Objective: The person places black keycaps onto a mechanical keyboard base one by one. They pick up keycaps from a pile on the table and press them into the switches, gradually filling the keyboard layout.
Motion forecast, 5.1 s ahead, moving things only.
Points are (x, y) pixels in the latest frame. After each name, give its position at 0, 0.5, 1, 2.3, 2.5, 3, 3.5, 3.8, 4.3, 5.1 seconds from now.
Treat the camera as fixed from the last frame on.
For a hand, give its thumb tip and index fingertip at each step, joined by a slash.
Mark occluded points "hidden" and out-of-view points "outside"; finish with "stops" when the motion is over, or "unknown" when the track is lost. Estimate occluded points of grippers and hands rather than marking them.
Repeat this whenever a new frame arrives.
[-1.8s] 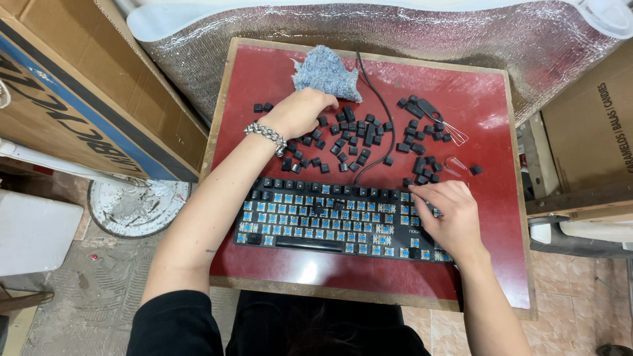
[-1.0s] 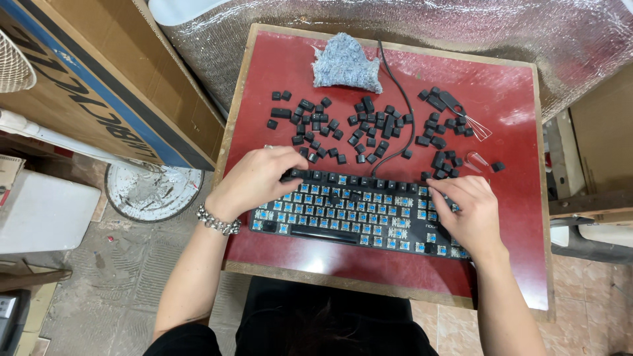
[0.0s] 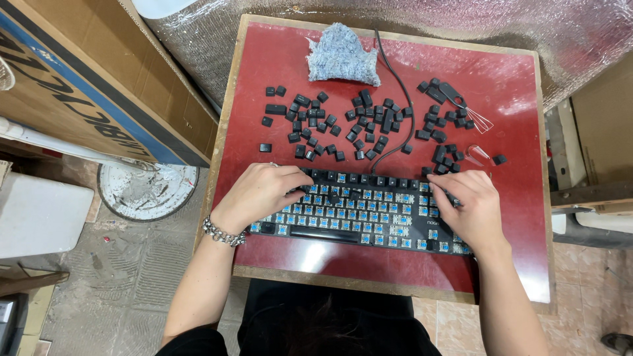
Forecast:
small black keycap: hidden hidden hidden hidden hidden (301, 117) (289, 142) (286, 180) (288, 179) (293, 183)
left hand: (302, 193)/(309, 184) (307, 195)/(315, 187) (312, 191)/(313, 190) (288, 115)/(297, 107) (298, 117)/(304, 115) (297, 122)/(299, 118) (288, 150)/(289, 146) (286, 189)/(285, 182) (290, 188)/(287, 181) (292, 190)/(289, 182)

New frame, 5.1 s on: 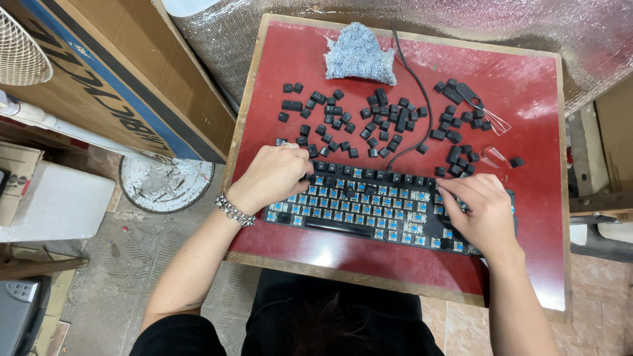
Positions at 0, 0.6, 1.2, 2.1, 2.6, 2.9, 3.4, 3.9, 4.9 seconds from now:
small black keycap: hidden (316, 127) (307, 132) (319, 179) stops
left hand: (305, 184)/(303, 177) (316, 138)/(316, 126) (315, 143)/(313, 134) (313, 184)/(312, 178) (314, 185)/(313, 178) (316, 151)/(312, 143) (298, 114)/(303, 106) (301, 118)/(301, 110) (300, 215)/(295, 215)

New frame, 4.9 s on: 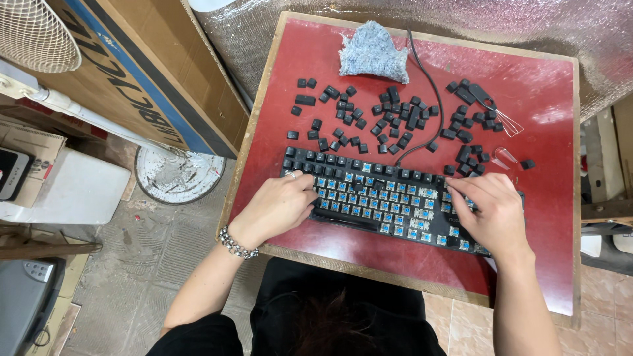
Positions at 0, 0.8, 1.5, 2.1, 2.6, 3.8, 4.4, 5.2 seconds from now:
black keycap: (316, 124) (316, 124) (289, 149) (278, 204) stops
left hand: (310, 205)/(304, 205) (312, 120)/(305, 120) (299, 153)/(288, 149) (273, 207)/(267, 205) (266, 200)/(265, 204) (273, 211)/(266, 204) (267, 139)/(273, 142) (280, 142)/(298, 135)

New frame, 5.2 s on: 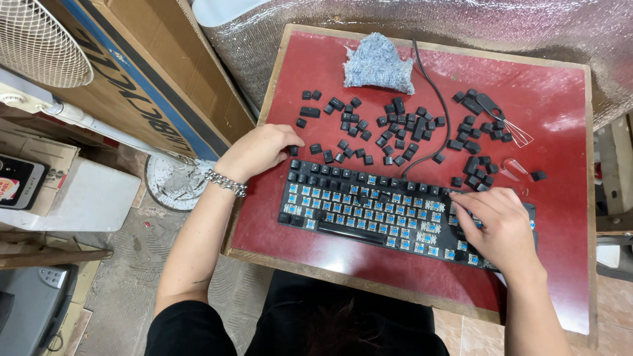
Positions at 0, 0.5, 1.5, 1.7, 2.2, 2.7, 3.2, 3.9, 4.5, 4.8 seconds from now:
black keycap: (294, 150) (294, 144) hidden hidden (395, 232) (394, 243) stops
left hand: (285, 154)/(303, 148) (288, 149)/(288, 143) (385, 241)/(382, 247) (387, 239)/(382, 247) (393, 243)/(382, 247) (342, 136)/(339, 135) (340, 160)/(333, 154) (336, 159)/(331, 149) (327, 223)/(322, 217) (328, 215)/(321, 219)

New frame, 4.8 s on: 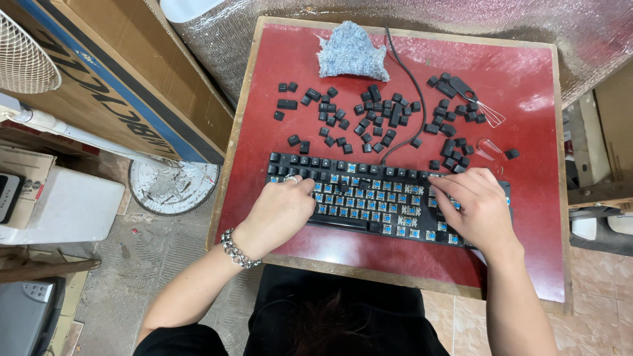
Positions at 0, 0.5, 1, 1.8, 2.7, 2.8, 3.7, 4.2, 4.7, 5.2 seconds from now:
medium-width black keycap: (305, 147) (305, 147) (305, 147) hidden (279, 175) (275, 184) (274, 181) stops
left hand: (309, 205)/(302, 210) (310, 206)/(303, 218) (309, 221)/(304, 231) (304, 138)/(290, 136) (271, 181)/(276, 172) (263, 192)/(271, 182) (267, 189)/(272, 185) (263, 191)/(271, 181) (258, 186)/(262, 189) (307, 100)/(307, 91)

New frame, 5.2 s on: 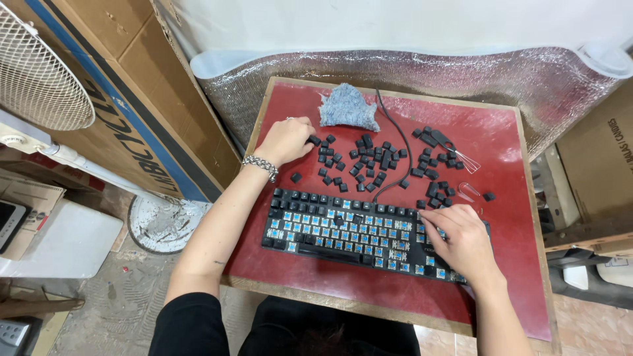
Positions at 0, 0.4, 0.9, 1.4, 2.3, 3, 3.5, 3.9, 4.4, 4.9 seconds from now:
long black keycap: (290, 149) (290, 149) (290, 149) (290, 149) (290, 149) (290, 149) (290, 149) (290, 149) (290, 151) (323, 175)
wide black keycap: (315, 139) (315, 141) (302, 166) (266, 222) (270, 227) (277, 225) stops
left hand: (309, 146)/(310, 139) (308, 144)/(316, 137) (297, 173)/(296, 165) (263, 227)/(265, 222) (264, 234)/(271, 225) (266, 222)/(269, 223) (295, 159)/(271, 174) (292, 152)/(274, 166) (288, 152)/(292, 147) (317, 179)/(317, 176)

